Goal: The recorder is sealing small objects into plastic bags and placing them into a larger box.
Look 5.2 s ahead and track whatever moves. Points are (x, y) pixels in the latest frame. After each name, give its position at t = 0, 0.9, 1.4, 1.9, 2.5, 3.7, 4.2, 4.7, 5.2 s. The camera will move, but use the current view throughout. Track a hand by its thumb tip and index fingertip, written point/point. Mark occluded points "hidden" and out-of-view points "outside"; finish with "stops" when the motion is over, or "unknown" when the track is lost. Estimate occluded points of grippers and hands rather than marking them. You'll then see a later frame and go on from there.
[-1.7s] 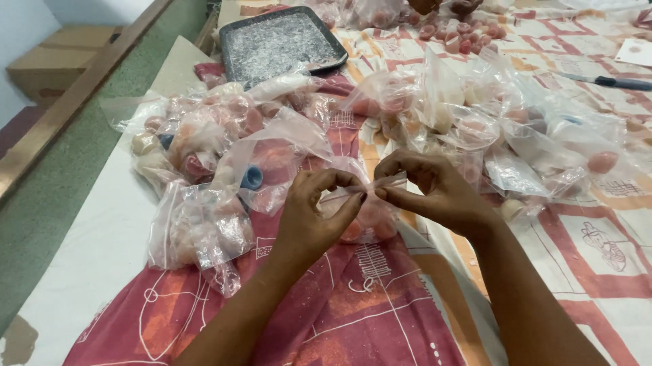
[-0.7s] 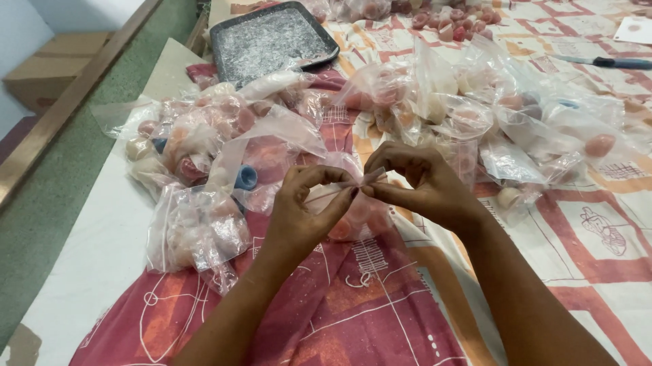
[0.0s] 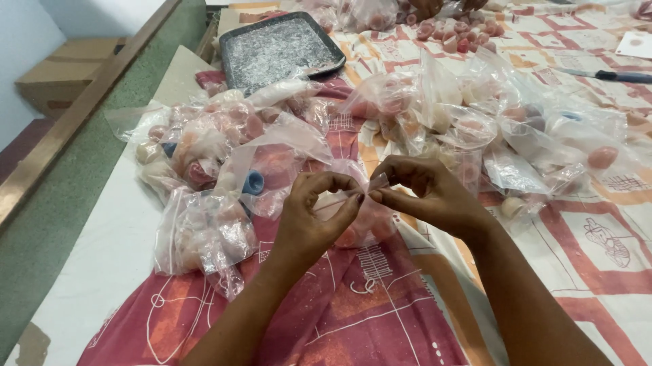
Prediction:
clear bag of pink cup-shaped pieces: (363, 216) (365, 215) (367, 216) (367, 213) (374, 209) (359, 207) (344, 201) (337, 204) (330, 207)
left hand: (359, 203)/(355, 191) (362, 203)/(357, 192) (362, 206)/(358, 193) (357, 200)/(354, 190) (348, 197)/(347, 188) (340, 193)/(340, 166) (329, 189)/(332, 171) (317, 186)/(322, 173) (306, 188)/(318, 184)
right hand: (376, 198)/(373, 193) (384, 196)/(380, 189) (382, 199)/(379, 191) (393, 187)/(389, 179) (402, 179)/(401, 172) (372, 202)/(363, 183) (366, 202)/(358, 173) (358, 195)/(345, 178) (350, 206)/(338, 182)

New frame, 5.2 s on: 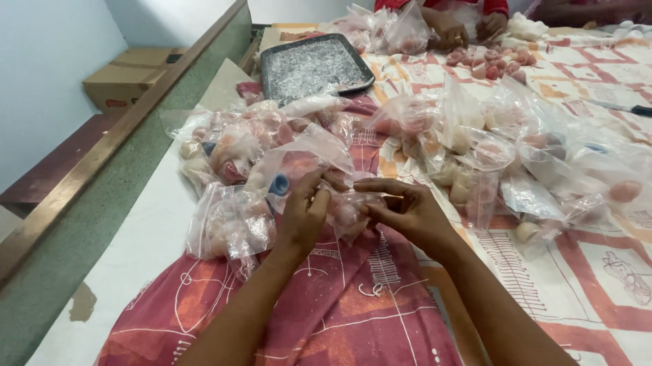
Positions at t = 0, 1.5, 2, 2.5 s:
clear bag of pink cup-shaped pieces: (348, 210) outside outside outside
left hand: (328, 192)/(339, 189) outside outside outside
right hand: (368, 211)/(358, 188) outside outside outside

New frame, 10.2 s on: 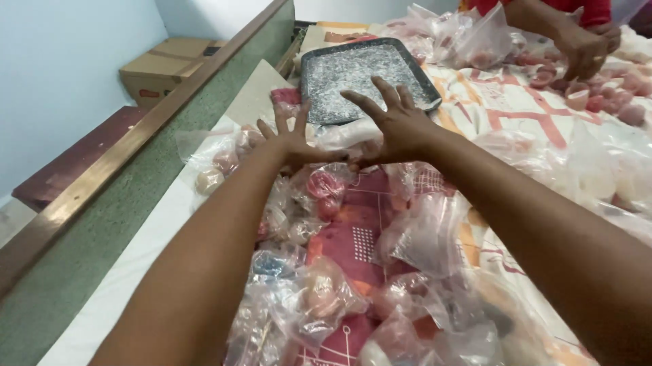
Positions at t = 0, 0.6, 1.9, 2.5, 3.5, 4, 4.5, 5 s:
clear bag of blue balls: hidden hidden hidden (324, 142) (496, 252) stops
small clear bag of peach pieces: hidden hidden hidden hidden (234, 159) (257, 159) (290, 175) (328, 194)
clear bag of red, white and blue pieces: (224, 168) (224, 168) (278, 212) (288, 218) (265, 227) (254, 233) (249, 228) (244, 224)
left hand: (339, 158)/(301, 104) (339, 185)/(328, 137) (286, 199)/(237, 153) (287, 221)/(273, 193) (338, 340)/(306, 269) (319, 309)/(304, 255) (326, 325)/(289, 257) (327, 321)/(293, 250)
right hand: (354, 172)/(344, 97) (354, 186)/(343, 140) (288, 184)/(268, 132) (302, 194)/(265, 153) (390, 211)/(379, 186) (251, 158)/(251, 131) (260, 165)/(269, 145) (271, 148)/(276, 138)

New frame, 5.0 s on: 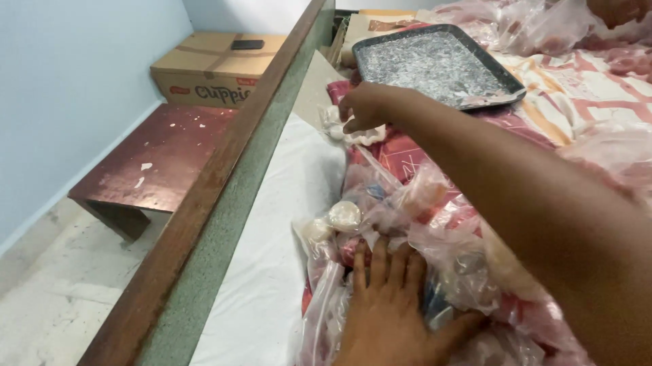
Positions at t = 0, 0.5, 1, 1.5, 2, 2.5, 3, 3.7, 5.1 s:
small clear bag of white pieces: (332, 121) (334, 98) (596, 253) outside outside outside outside outside outside
clear bag of red, white and blue pieces: (348, 222) (347, 221) (330, 219) (344, 231) (343, 222) stops
left hand: (478, 322)/(409, 247) (470, 313)/(410, 243) (447, 311)/(391, 252) (461, 338)/(412, 276) outside outside outside outside outside
right hand: (349, 141)/(349, 130) (339, 113)/(328, 94) outside/(617, 285) outside outside outside outside outside outside

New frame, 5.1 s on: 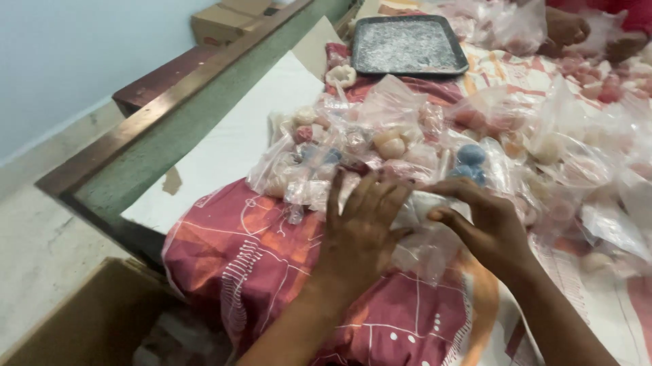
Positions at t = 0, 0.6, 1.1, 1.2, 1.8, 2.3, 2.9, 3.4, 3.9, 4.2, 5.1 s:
small clear bag of white pieces: (420, 208) (249, 317) outside outside hidden hidden hidden hidden hidden hidden hidden
clear bag of pink balls: (418, 171) (418, 171) (418, 171) (418, 171) (418, 171) (418, 171) (418, 171) (418, 171) (418, 171) (435, 153) (441, 150)
left hand: (406, 229)/(405, 185) (260, 346)/(223, 283) outside outside (154, 341)/(136, 346) (164, 343)/(153, 350) (120, 326)/(133, 345) (259, 237)/(266, 256) (418, 176)/(443, 140) (412, 164)/(419, 137) (410, 127)/(421, 132)
right hand: (434, 216)/(427, 190) (267, 291)/(241, 268) (155, 351)/(134, 329) (172, 338)/(155, 328) (188, 340)/(169, 334) (156, 348)/(135, 338) outside/(125, 356) (381, 250)/(370, 233) (466, 180)/(457, 169) (477, 169)/(472, 150) (474, 168)/(484, 149)

